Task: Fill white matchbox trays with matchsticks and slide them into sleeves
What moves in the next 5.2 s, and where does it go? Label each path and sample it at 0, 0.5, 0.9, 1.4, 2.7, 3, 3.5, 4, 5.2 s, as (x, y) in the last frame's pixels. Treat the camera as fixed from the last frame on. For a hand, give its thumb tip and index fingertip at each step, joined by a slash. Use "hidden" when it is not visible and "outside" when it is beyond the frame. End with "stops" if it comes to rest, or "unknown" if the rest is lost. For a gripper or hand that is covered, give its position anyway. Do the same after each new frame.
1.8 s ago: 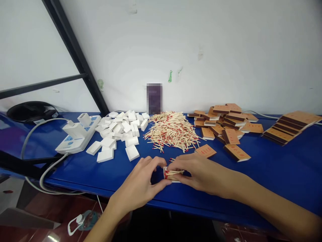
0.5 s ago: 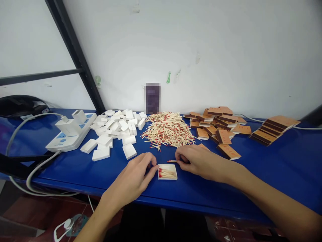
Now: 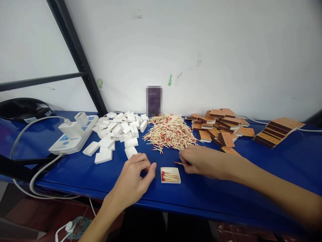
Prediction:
red-tipped matchstick: (180, 163) (169, 173) hidden hidden hidden hidden hidden hidden hidden
left hand: (155, 162)/(146, 179) (157, 167)/(156, 173) (167, 185)/(170, 171) (167, 185)/(172, 177) (160, 177)/(170, 178) (164, 177)/(168, 167) (169, 185)/(169, 166) (162, 172)/(167, 163) (160, 170)/(167, 167)
right hand: (187, 165)/(191, 168) (178, 171)/(181, 174) (189, 143)/(190, 146) (191, 148)/(178, 149) (176, 150)/(176, 152) (177, 152)/(168, 144) (180, 151)/(174, 146) (174, 156)/(167, 151) (172, 161)/(165, 164)

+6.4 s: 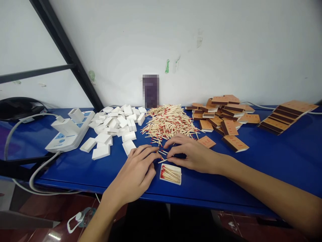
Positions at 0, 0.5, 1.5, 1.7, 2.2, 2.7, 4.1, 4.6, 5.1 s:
white matchbox tray: (171, 174) (171, 174) (171, 174) (171, 174) (167, 177) stops
bundle of red-tipped matchsticks: hidden (162, 153) (161, 156) (161, 155) (161, 155) (161, 155) (161, 155) (161, 155) (165, 161)
left hand: (152, 164)/(164, 159) (151, 158)/(158, 160) (153, 158)/(158, 157) (152, 161)/(159, 162) (150, 162)/(159, 163) (165, 190)/(166, 168) (147, 168)/(156, 182) (147, 161)/(153, 160) (130, 152)/(151, 160)
right hand: (169, 159)/(169, 162) (178, 147)/(177, 149) (162, 150)/(164, 151) (169, 148)/(167, 147) (170, 191)/(178, 174) (200, 157)/(198, 154) (176, 160)/(171, 162) (172, 154)/(168, 158) (173, 158)/(165, 162)

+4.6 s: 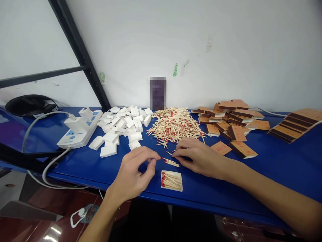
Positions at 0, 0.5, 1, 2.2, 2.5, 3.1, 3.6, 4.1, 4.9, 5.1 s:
red-tipped matchstick: hidden hidden hidden (197, 162) (193, 162) (176, 159) stops
left hand: (154, 161)/(160, 161) (138, 151)/(158, 160) (145, 164)/(158, 155) (161, 157)/(150, 174) (163, 161)/(165, 159) (166, 164)/(170, 163) (167, 163)/(171, 156) stops
right hand: (178, 156)/(173, 159) (179, 160)/(171, 164) (181, 162)/(172, 165) (200, 160)/(194, 157) (197, 163)/(202, 167) (189, 147)/(182, 146) (186, 150)/(187, 152) (183, 148)/(172, 143) (178, 151)/(179, 152) (178, 150)/(179, 153)

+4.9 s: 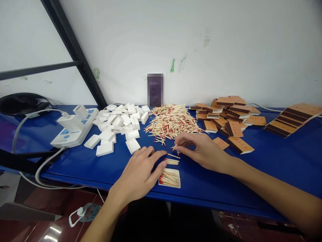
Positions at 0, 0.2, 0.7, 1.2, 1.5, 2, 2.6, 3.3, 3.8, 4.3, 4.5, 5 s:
left hand: (165, 162)/(169, 153) (165, 162)/(169, 153) (165, 162)/(168, 154) (165, 162)/(168, 154) (165, 162)/(167, 150) (166, 163)/(168, 150) (166, 163)/(168, 150) (167, 163)/(168, 151) (162, 162)/(166, 152) (162, 161)/(167, 152) (162, 162)/(166, 150) (164, 186)/(164, 162)
right hand: (176, 148)/(176, 149) (175, 147)/(177, 150) (175, 148)/(177, 148) (176, 150)/(173, 153) (179, 149)/(177, 150) (183, 146)/(177, 148) (184, 143)/(178, 143) (182, 152)/(179, 157) (175, 152)/(173, 155) (183, 153)/(173, 152) (181, 151)/(172, 151) (170, 164)/(165, 156)

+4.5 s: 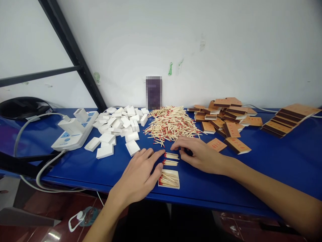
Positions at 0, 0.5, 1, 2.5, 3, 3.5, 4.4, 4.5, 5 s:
white matchbox tray: (169, 179) (169, 179) (169, 177) (166, 172) stops
bundle of red-tipped matchsticks: (171, 160) (170, 160) (171, 157) (168, 173) (166, 170) hidden hidden hidden hidden
red-tipped matchstick: hidden hidden hidden (160, 161) (155, 155) (168, 167) hidden hidden hidden
red-tipped matchstick: hidden hidden hidden hidden hidden (179, 168) (176, 165) (173, 164) (176, 157)
left hand: (162, 163)/(165, 151) (163, 187)/(163, 163) (166, 189)/(162, 172) (155, 160)/(157, 165) (149, 159)/(153, 157) (164, 172)/(168, 172) (158, 170)/(171, 173) (159, 170)/(172, 171) (163, 170)/(172, 165)
right hand: (180, 152)/(171, 152) (170, 165)/(165, 158) (176, 159)/(174, 158) (180, 174)/(180, 174) (176, 168)/(170, 166) (180, 161)/(177, 161) (178, 162)/(178, 165) (177, 164)/(178, 166) (182, 158)/(178, 162)

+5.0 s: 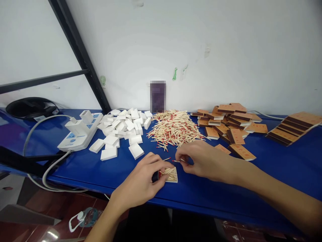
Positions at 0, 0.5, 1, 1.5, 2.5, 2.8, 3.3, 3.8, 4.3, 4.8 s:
red-tipped matchstick: (179, 162) (176, 170) hidden hidden hidden hidden hidden hidden hidden hidden
red-tipped matchstick: (168, 159) (168, 159) (168, 159) (164, 155) (175, 155) (179, 169) (171, 169) (170, 171) hidden hidden
left hand: (167, 175)/(175, 170) (154, 160)/(163, 157) (156, 165)/(168, 165) (152, 166)/(166, 164) (169, 181)/(165, 171) (162, 175)/(161, 173) (165, 173)/(168, 175) (165, 169)/(167, 170) (166, 175)/(162, 174) (165, 174)/(164, 177)
right hand: (186, 163)/(181, 167) (179, 170)/(173, 173) (174, 165)/(170, 165) (169, 154)/(170, 158) (181, 154)/(178, 156) (185, 168)/(179, 167) (178, 172)/(171, 168) (175, 167)/(171, 167) (174, 168)/(178, 171) (173, 167)/(172, 171)

